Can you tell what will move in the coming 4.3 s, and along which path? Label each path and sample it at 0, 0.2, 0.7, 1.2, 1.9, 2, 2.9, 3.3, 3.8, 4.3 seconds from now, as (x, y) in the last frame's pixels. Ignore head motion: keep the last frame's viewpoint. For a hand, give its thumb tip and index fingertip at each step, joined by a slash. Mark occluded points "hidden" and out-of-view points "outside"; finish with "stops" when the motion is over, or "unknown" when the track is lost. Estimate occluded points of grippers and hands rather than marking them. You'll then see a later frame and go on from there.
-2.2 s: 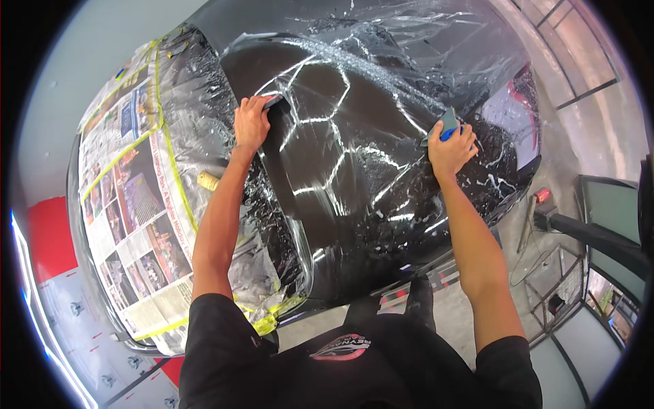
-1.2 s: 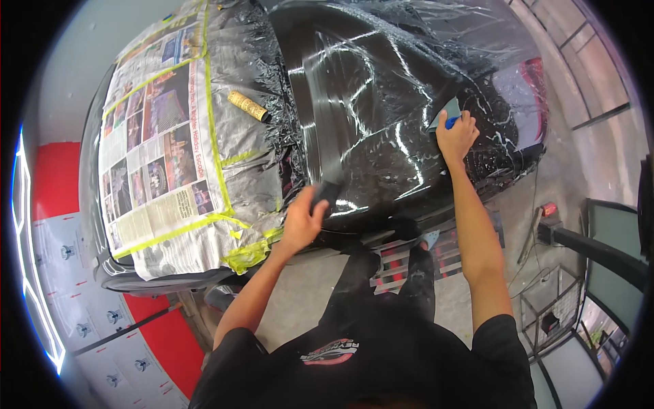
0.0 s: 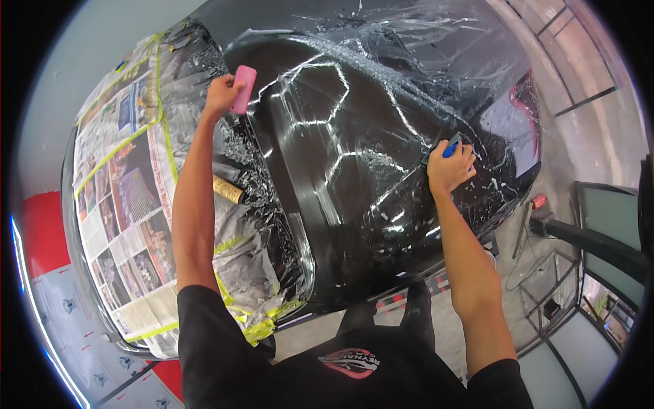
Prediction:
pink block with dark backing: (243, 89) (251, 57) (258, 43) (275, 66) (326, 220) (348, 261) (303, 87) (353, 235) (238, 106) (236, 82)
gray-green sandpaper sheet: (451, 144) (454, 143) (458, 136) (450, 128) (448, 119) (449, 121) (453, 123) (449, 119) (454, 120) (457, 126)
blue cloth: (450, 150) (455, 149) (456, 147) (450, 139) (447, 127) (447, 128) (451, 130) (448, 127) (453, 128) (457, 135)
left hand: (244, 81)/(241, 79) (248, 57)/(244, 49) (255, 42)/(253, 37) (272, 66)/(272, 59) (333, 229)/(339, 218) (343, 261)/(350, 249) (300, 93)/(302, 82) (346, 242)/(362, 225) (240, 99)/(229, 93) (235, 85)/(233, 71)
right hand: (445, 138)/(457, 139) (448, 138)/(459, 137) (448, 135)/(459, 131) (444, 129)/(454, 126) (440, 119)/(452, 115) (439, 119)/(452, 115) (442, 121)/(456, 117) (440, 120)/(454, 116) (446, 119)/(458, 114) (451, 125)/(462, 123)

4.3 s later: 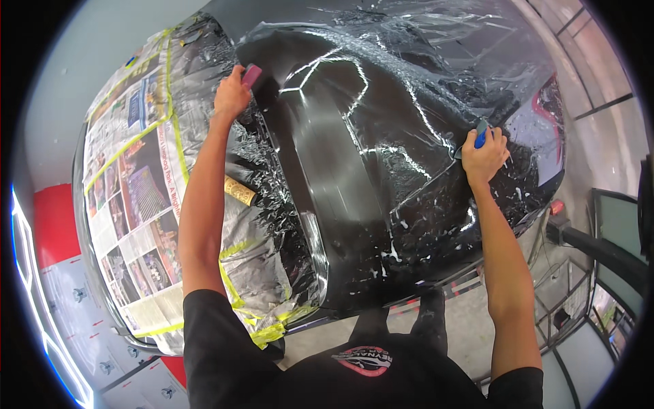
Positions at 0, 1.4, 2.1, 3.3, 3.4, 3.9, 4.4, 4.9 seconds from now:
pink block with dark backing: (248, 78) (264, 65) (291, 123) (312, 178) (321, 194) (343, 315) (382, 312) (363, 299)
gray-green sandpaper sheet: (480, 129) (478, 128) (476, 115) (471, 119) (471, 117) (460, 154) (444, 198) (442, 192)
blue cloth: (480, 139) (480, 136) (477, 121) (478, 116) (480, 113) (472, 118) (444, 211) (443, 204)
left hand: (247, 82)/(245, 67) (258, 69)/(257, 63) (281, 128)/(282, 118) (302, 189)/(305, 175) (308, 206)/(313, 192) (342, 320)/(340, 312) (383, 318)/(381, 315) (365, 301)/(366, 295)
right hand: (474, 128)/(486, 126) (471, 126)/(484, 123) (470, 114)/(484, 110) (469, 110)/(480, 103) (471, 109)/(483, 102) (464, 113)/(477, 107) (437, 198)/(446, 191) (436, 189)/(439, 195)

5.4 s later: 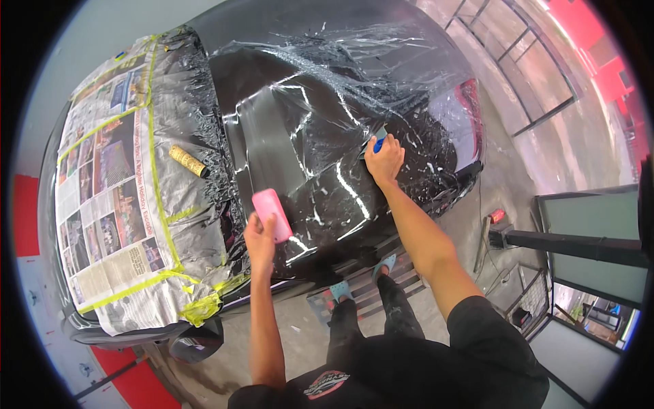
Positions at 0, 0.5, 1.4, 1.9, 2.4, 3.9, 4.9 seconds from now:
pink block with dark backing: (272, 215) (243, 132) (264, 69) (313, 199) (233, 102) (322, 187) (306, 55)
gray-green sandpaper sheet: (377, 138) (385, 123) (387, 131) (385, 127) (386, 133) (396, 127) (425, 104)
blue cloth: (378, 145) (383, 132) (387, 141) (385, 136) (385, 143) (395, 135) (426, 108)
left hand: (271, 213)/(272, 212) (243, 129)/(238, 132) (261, 75)/(262, 69) (312, 218)/(322, 194) (232, 104)/(225, 100) (313, 193)/(319, 174) (303, 58)/(306, 49)
right hand: (374, 136)/(382, 140) (380, 121)/(385, 125) (381, 128)/(389, 129) (379, 126)/(387, 126) (378, 130)/(387, 131) (386, 122)/(393, 125) (423, 97)/(429, 105)

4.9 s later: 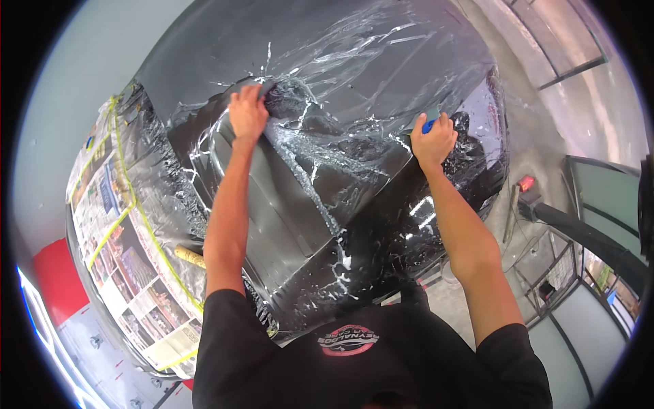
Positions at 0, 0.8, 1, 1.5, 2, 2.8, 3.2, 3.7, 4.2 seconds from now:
pink block with dark backing: (262, 92) (255, 194) (220, 144) (279, 153) (226, 158) (368, 195) (218, 140) (323, 89) (292, 128)
gray-green sandpaper sheet: (426, 121) (428, 110) (430, 111) (428, 108) (425, 108) (422, 109) (419, 110) (426, 110) (447, 111)
blue cloth: (427, 127) (424, 119) (426, 121) (425, 116) (420, 118) (418, 118) (416, 119) (422, 119) (439, 119)
left hand: (259, 97)/(259, 84) (256, 194)/(249, 192) (219, 149)/(210, 148) (273, 159)/(273, 147) (237, 156)/(228, 158) (370, 200)/(374, 187) (228, 138)/(219, 140) (324, 91)/(319, 85) (294, 133)/(284, 136)
right hand: (422, 113)/(431, 119) (419, 109)/(429, 112) (416, 109)/(427, 111) (419, 106)/(429, 108) (418, 108)/(428, 112) (414, 106)/(423, 109) (415, 108)/(425, 113) (419, 107)/(426, 110) (437, 106)/(441, 114)

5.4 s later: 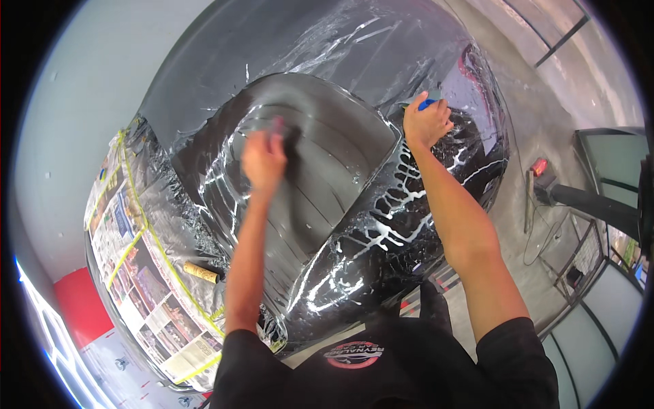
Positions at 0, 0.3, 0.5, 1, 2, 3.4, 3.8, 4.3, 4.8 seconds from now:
pink block with dark backing: (276, 131) (254, 92) (324, 126) (214, 131) (239, 133) (287, 244) (279, 186) (352, 260) (354, 270)
gray-green sandpaper sheet: (431, 97) (427, 93) (427, 94) (423, 90) (425, 90) (429, 88) (426, 81) (425, 84) (417, 223)
blue cloth: (426, 104) (422, 100) (424, 101) (419, 97) (428, 95) (432, 94) (430, 85) (426, 90) (422, 241)
left hand: (277, 136)/(271, 132) (258, 96)/(250, 93) (319, 130)/(318, 122) (223, 130)/(215, 125) (240, 142)/(235, 136) (284, 248)/(277, 239) (276, 196)/(269, 185) (349, 269)/(347, 251) (360, 286)/(351, 271)
right hand: (421, 91)/(430, 102) (417, 88)/(426, 98) (419, 89)/(428, 99) (415, 86)/(426, 97) (419, 85)/(429, 95) (423, 84)/(434, 94) (420, 78)/(432, 85) (415, 83)/(430, 86) (417, 223)/(420, 209)

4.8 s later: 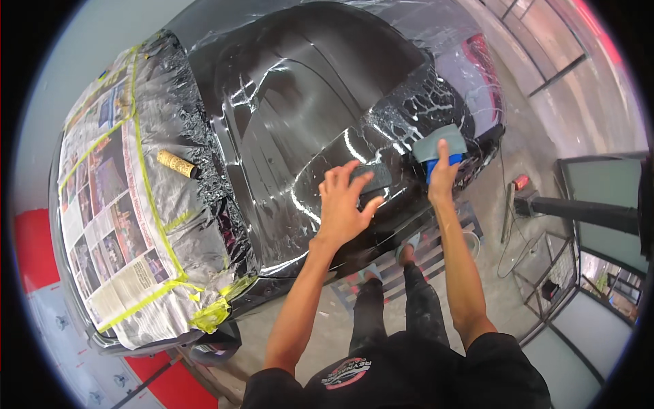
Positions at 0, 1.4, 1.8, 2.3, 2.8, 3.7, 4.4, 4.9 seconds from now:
gray-green sandpaper sheet: (438, 143) (460, 228) (301, 143) (265, 144) (314, 153) (328, 122) (302, 81) (337, 114)
blue cloth: (441, 164) (473, 233) (463, 272) (453, 251) (465, 247) (324, 141) (398, 76) (402, 85)
left hand: (375, 198)/(370, 173) (466, 221)/(462, 222) (305, 165)/(300, 138) (266, 143)/(256, 132) (310, 152)/(312, 130) (336, 138)/(322, 112) (317, 94)/(299, 75) (344, 118)/(329, 94)
right hand: (441, 137)/(440, 133) (467, 224)/(461, 219) (465, 260)/(460, 262) (447, 247)/(453, 248) (470, 240)/(463, 240) (314, 122)/(321, 124) (387, 77)/(403, 63) (394, 83)/(408, 70)

